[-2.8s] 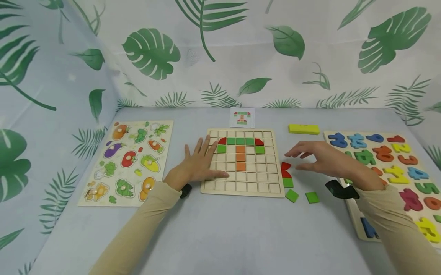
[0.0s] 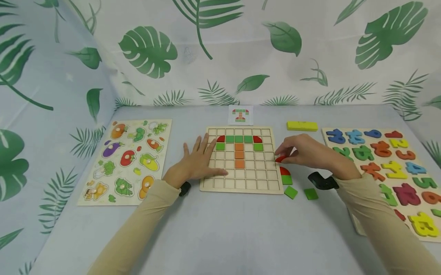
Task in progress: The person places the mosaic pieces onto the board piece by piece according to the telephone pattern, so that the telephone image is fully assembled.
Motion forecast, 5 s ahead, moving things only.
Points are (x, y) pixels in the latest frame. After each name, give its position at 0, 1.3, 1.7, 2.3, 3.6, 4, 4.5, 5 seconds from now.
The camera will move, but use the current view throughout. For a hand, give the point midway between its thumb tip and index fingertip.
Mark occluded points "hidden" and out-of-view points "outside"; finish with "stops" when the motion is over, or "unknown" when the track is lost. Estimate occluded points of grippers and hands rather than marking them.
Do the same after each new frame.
red quarter-circle tile: (280, 159) (251, 163) stops
right hand: (285, 161) (258, 162) (255, 163) (254, 163) (276, 167) (290, 170) stops

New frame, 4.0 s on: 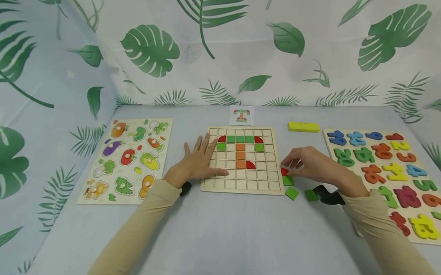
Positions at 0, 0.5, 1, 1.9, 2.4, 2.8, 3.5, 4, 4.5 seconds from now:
red quarter-circle tile: (285, 172) (284, 170) (285, 170) (265, 153) (231, 156) (230, 164) stops
right hand: (291, 171) (289, 172) (291, 173) (271, 156) (239, 157) (236, 163) stops

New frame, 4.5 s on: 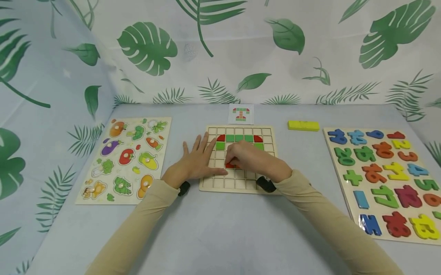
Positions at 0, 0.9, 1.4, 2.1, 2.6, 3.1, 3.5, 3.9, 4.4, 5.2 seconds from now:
green square tile: (287, 181) (287, 181) (287, 181) (287, 181) (287, 181) (288, 179) (293, 176) (294, 176) (294, 176) (292, 170)
right hand: (234, 165) (233, 167) (234, 167) (275, 160) (293, 180) (293, 180) (297, 179) (298, 179) (298, 179) (295, 172)

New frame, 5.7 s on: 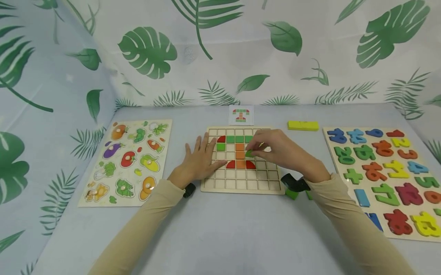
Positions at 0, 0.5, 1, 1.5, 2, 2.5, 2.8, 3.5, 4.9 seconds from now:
green square tile: (249, 154) (233, 169) (230, 174) stops
green square tile: (291, 194) (291, 194) (291, 194) (291, 194) (291, 194) (291, 194) (291, 194) (291, 194) (295, 186)
right hand: (258, 155) (239, 168) (235, 173) (235, 174) (237, 174) (238, 175) (237, 177) (274, 174) (297, 189)

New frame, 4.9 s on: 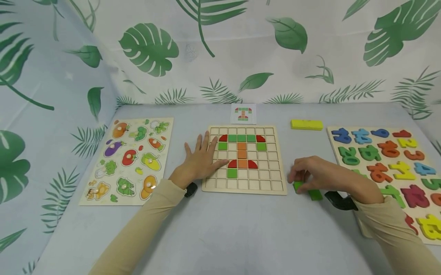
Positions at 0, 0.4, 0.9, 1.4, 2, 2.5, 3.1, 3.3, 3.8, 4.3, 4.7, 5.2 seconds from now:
green square tile: (298, 186) (297, 184) (277, 166) (248, 169) (243, 175) stops
right hand: (300, 190) (300, 187) (281, 167) (254, 170) (248, 173) (248, 174) (248, 174) (248, 174) (250, 176) (279, 171) (311, 190) (315, 198)

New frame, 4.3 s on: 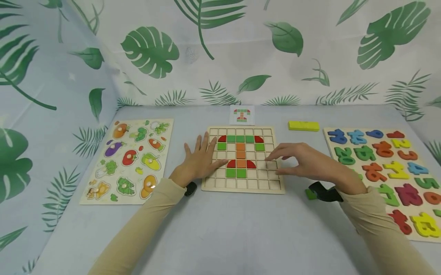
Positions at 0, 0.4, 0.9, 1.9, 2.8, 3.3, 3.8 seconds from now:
green square tile: (311, 195) (311, 195) (312, 194) (274, 160) (253, 172) stops
right hand: (277, 170) (308, 189) (312, 197) (282, 164) (259, 170) (258, 173) (259, 174)

